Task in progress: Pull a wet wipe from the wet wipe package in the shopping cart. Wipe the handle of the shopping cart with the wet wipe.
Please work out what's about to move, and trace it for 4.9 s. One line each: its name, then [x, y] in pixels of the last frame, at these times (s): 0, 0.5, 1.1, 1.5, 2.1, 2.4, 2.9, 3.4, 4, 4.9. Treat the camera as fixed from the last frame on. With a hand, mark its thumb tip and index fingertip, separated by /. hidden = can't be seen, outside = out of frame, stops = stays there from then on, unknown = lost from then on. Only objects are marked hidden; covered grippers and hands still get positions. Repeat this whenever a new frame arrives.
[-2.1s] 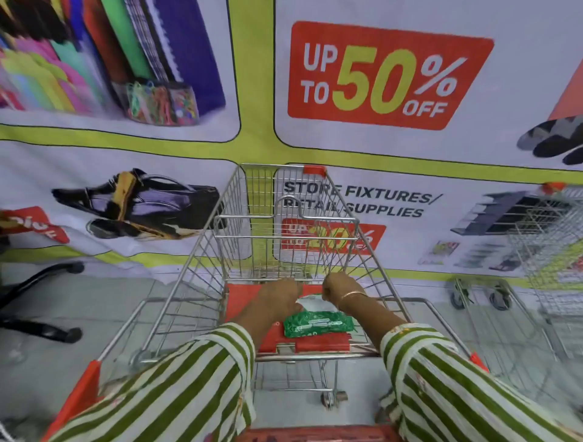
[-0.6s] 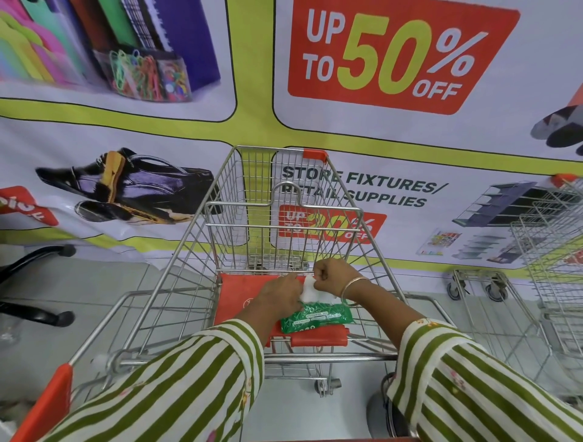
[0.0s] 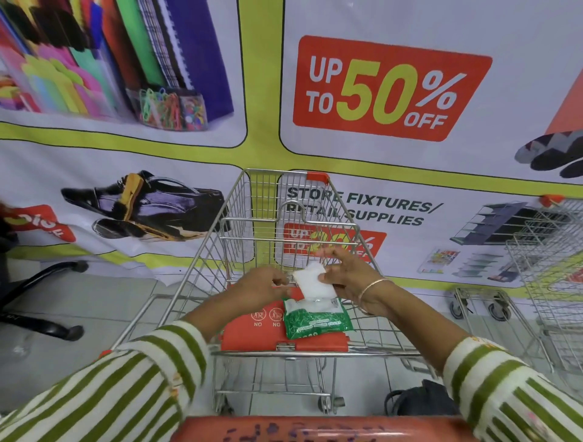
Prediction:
white wet wipe: [313, 282] [281, 428] [239, 415] [237, 421] [221, 430] [236, 422] [244, 420] [269, 415] [260, 407] [280, 417]
left hand: [292, 289]/[287, 283] [208, 434]/[216, 407] [204, 430]/[203, 406] [203, 426]/[201, 398] [202, 425]/[202, 388] [202, 424]/[202, 387] [201, 429]/[204, 393] [219, 410]/[223, 382] [216, 414]/[220, 380] [220, 413]/[220, 386]
right hand: [318, 280]/[313, 261] outside/[271, 432] outside/[245, 422] outside/[235, 424] [234, 425]/[219, 420] [242, 408]/[234, 423] outside/[239, 421] outside/[256, 427] outside/[250, 409] outside/[279, 408]

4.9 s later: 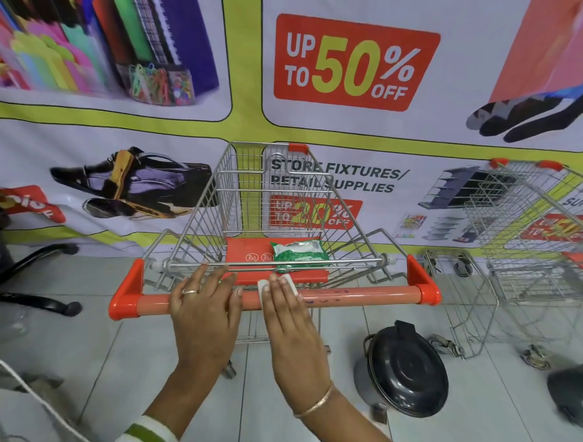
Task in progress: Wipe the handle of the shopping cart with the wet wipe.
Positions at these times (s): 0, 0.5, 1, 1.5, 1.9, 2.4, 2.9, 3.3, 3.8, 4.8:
white wet wipe: [276, 285] [262, 293] [295, 292] [291, 290] [301, 291] [293, 293] [305, 295] [320, 296] [312, 298] [326, 296]
left hand: [233, 285]/[230, 279] [249, 288]/[247, 287] [278, 285]/[270, 289] [279, 287]/[270, 289] [278, 286]/[269, 289] [279, 286]/[270, 289] [282, 287]/[266, 291] [255, 278]/[239, 292] [257, 278]/[242, 291] [284, 285]/[266, 288]
right hand: [292, 330]/[275, 280] [272, 313]/[265, 299] [312, 319]/[298, 293] [331, 313]/[309, 285] [329, 319]/[308, 287] [307, 310]/[293, 288] [322, 320]/[311, 289] [331, 316]/[314, 286] [325, 313]/[317, 285] [343, 312]/[329, 288]

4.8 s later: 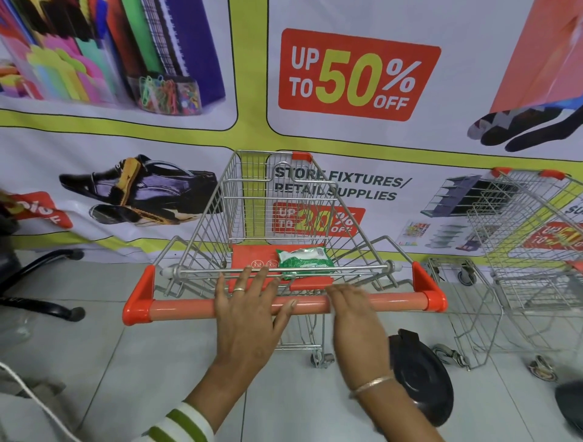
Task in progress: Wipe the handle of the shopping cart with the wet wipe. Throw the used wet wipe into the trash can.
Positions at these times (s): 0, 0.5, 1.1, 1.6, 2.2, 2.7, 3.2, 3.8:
white wet wipe: [330, 302] [320, 302] [305, 298] [326, 301] [376, 304] [378, 301] [465, 262] [485, 340]
left hand: [288, 290]/[270, 294] [288, 292]/[270, 297] [288, 290]/[267, 298] [292, 291]/[269, 297] [294, 291]/[273, 298] [293, 292]/[271, 295] [394, 295]/[377, 270] [466, 326]/[447, 326]
right hand: [347, 318]/[333, 294] [330, 320]/[316, 296] [339, 319]/[317, 293] [351, 322]/[327, 299] [393, 313]/[372, 294] [391, 314]/[367, 292] [471, 264]/[468, 251] [500, 319]/[473, 332]

